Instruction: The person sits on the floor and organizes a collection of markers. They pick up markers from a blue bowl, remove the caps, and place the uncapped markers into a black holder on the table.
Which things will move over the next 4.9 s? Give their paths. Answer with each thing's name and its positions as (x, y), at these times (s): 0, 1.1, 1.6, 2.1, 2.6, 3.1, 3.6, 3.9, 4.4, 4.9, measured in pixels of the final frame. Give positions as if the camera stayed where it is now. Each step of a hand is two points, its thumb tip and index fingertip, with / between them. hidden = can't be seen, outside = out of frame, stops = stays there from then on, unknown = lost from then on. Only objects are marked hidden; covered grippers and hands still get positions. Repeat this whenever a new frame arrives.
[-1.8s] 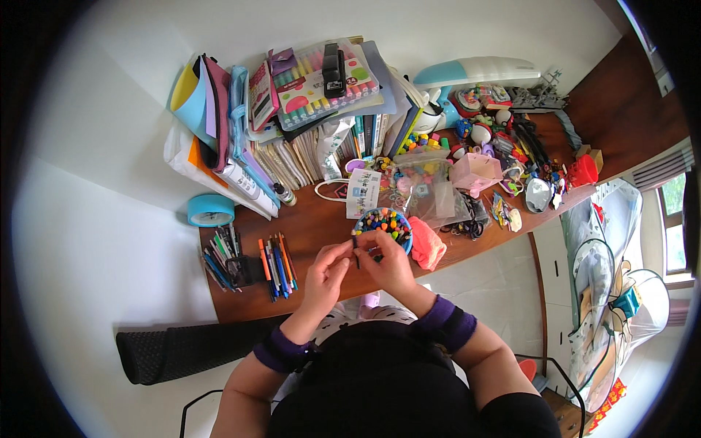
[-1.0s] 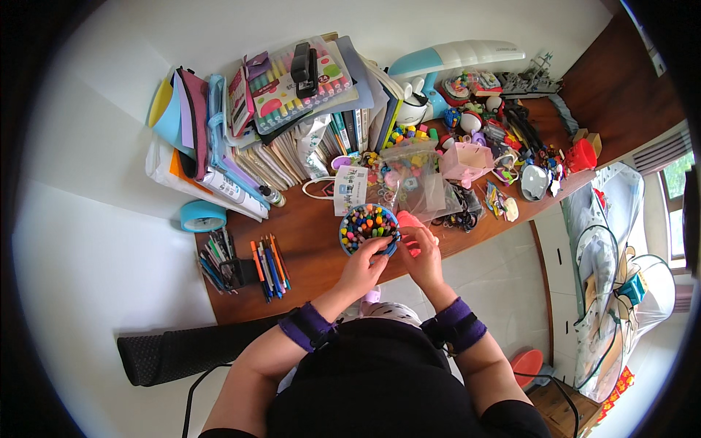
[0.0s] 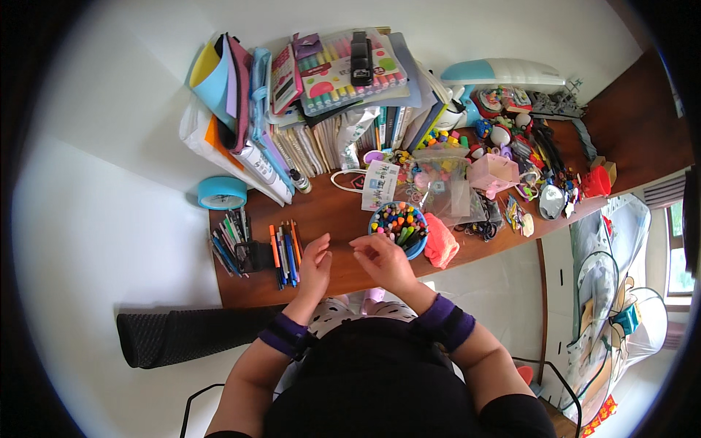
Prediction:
reddish-brown pencil: (298, 243) (319, 243) (323, 255) (355, 237) (422, 239) (419, 237) hidden hidden hidden hidden
left hand: (329, 254)/(326, 237) (325, 249)/(313, 239) (323, 254)/(321, 245) (354, 257)/(352, 228) (418, 262)/(422, 235) (408, 262)/(416, 239) (353, 248)/(353, 223) (310, 259)/(300, 237) (298, 272)/(287, 257) (299, 267)/(291, 255)
right hand: (360, 255)/(357, 243) (324, 256)/(323, 239) (325, 261)/(323, 242) (367, 259)/(359, 228) (431, 267)/(431, 234) (432, 261)/(435, 238) (398, 256)/(393, 234) (342, 264)/(332, 239) (307, 274)/(299, 259) (304, 270)/(298, 258)

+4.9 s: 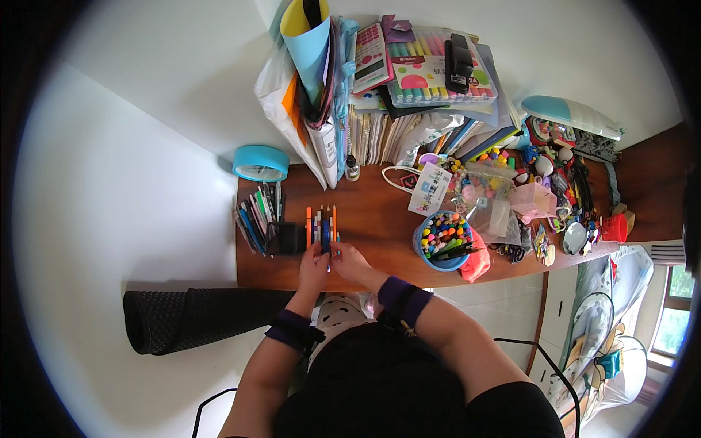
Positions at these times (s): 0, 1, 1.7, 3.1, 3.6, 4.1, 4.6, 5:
dark blue pen: (325, 239) (372, 236) (458, 258) hidden hidden hidden hidden hidden
teal pencil: (341, 254) (341, 254) (341, 254) (341, 254) (343, 245) (353, 251) (390, 249) (454, 262)
left hand: (327, 255)/(320, 241) (360, 253)/(362, 236) (438, 268)/(445, 252) (342, 264)/(333, 249) (353, 258)/(342, 244) (352, 256)/(352, 247) (378, 261)/(379, 244) (429, 271)/(433, 249)
right hand: (332, 259)/(327, 246) (370, 250)/(372, 237) (451, 261)/(459, 251) (364, 270)/(359, 257) (359, 260)/(354, 245) (352, 260)/(351, 249) (389, 267)/(387, 247) (443, 277)/(446, 255)

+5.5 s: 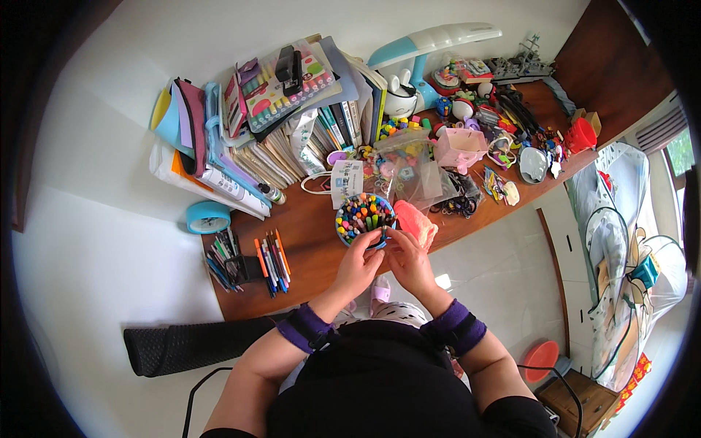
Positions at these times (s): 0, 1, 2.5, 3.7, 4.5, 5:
orange pencil: (283, 253) (283, 253) (307, 260) (361, 232) (356, 242) (356, 242)
left hand: (381, 253)/(381, 231) (319, 258)/(314, 238) (308, 259)/(303, 253) (358, 249)/(356, 228) (342, 250)/(339, 231) (298, 263)/(288, 247)
right hand: (392, 254)/(390, 230) (340, 260)/(330, 241) (309, 263)/(309, 251) (374, 256)/(365, 225) (369, 257)/(361, 234) (316, 280)/(299, 264)

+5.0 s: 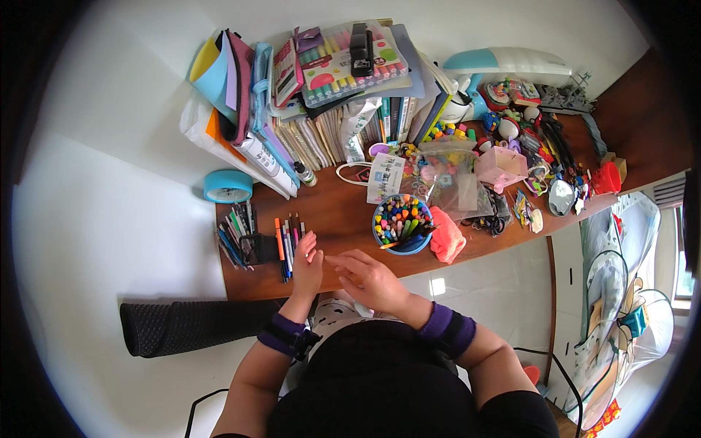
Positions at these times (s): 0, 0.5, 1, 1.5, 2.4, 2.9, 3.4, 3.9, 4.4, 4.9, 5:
white pen: (303, 230) (303, 230) (317, 244) (318, 247) (404, 236) (412, 235) stops
dark brown pencil: (298, 226) (298, 226) (298, 226) (298, 226) (298, 226) (298, 226) (298, 226) (298, 226) (298, 226) (314, 234) (315, 236)
left hand: (320, 252)/(312, 233) (316, 253)/(306, 239) (323, 249)/(320, 241) (317, 249)/(320, 241) (390, 252)/(396, 238) (388, 255)/(394, 239) (365, 252)/(371, 239) (317, 254)/(317, 239) (313, 254)/(304, 240) (320, 247)/(312, 237) (321, 247)/(313, 238)
right hand: (346, 278)/(332, 258) (322, 268)/(319, 248) (320, 258)/(316, 245) (324, 255)/(321, 239) (406, 243)/(407, 229) (412, 239)/(413, 225) (390, 241)/(386, 225) (329, 251)/(319, 235) (323, 258)/(315, 238) (320, 254)/(322, 235) (320, 254)/(322, 236)

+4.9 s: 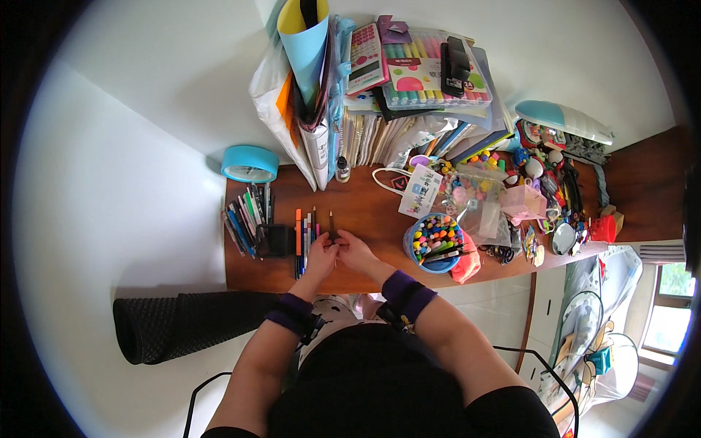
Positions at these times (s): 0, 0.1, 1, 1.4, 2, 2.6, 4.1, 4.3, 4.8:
dark brown pencil: (332, 232) (333, 234) (389, 235) (452, 254) (449, 258) hidden hidden hidden hidden
pink-capped pen: (318, 232) (318, 232) (318, 232) (318, 232) (318, 232) (318, 232) (336, 245) (336, 256) (347, 245)
left hand: (335, 245)/(326, 233) (335, 245)/(326, 233) (374, 259)/(380, 237) (430, 271)/(441, 248) (427, 272)/(435, 254) (371, 253)/(375, 233) (335, 254)/(332, 246) (338, 255)/(339, 248) (350, 259)/(347, 235)
right hand: (333, 252)/(336, 232) (333, 253)/(336, 233) (389, 270)/(389, 239) (446, 283)/(453, 252) (447, 273)/(455, 250) (418, 279)/(418, 256) (335, 260)/(333, 246) (338, 262)/(335, 250) (356, 259)/(355, 239)

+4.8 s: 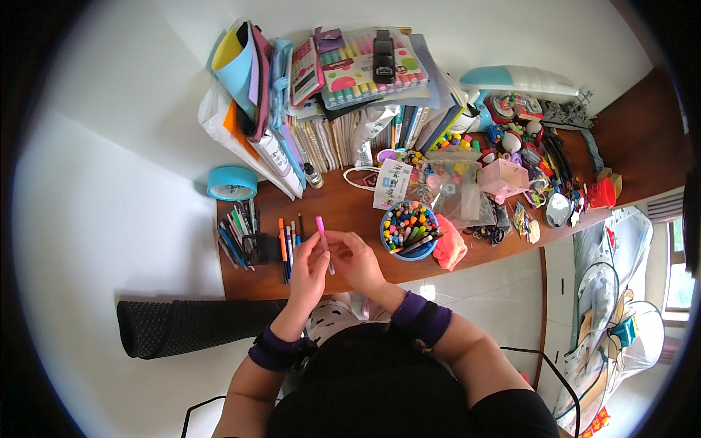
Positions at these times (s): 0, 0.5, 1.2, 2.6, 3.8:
pink-capped pen: (325, 244) (389, 239) (411, 242) (407, 242) (425, 249)
left hand: (326, 255)/(321, 233) (390, 263)/(390, 235) (394, 262)/(398, 243) (390, 243)/(395, 237) (318, 239)/(305, 225)
right hand: (332, 255)/(329, 236) (397, 250)/(402, 235) (419, 251)/(426, 239) (417, 254)/(419, 243) (325, 253)/(325, 239)

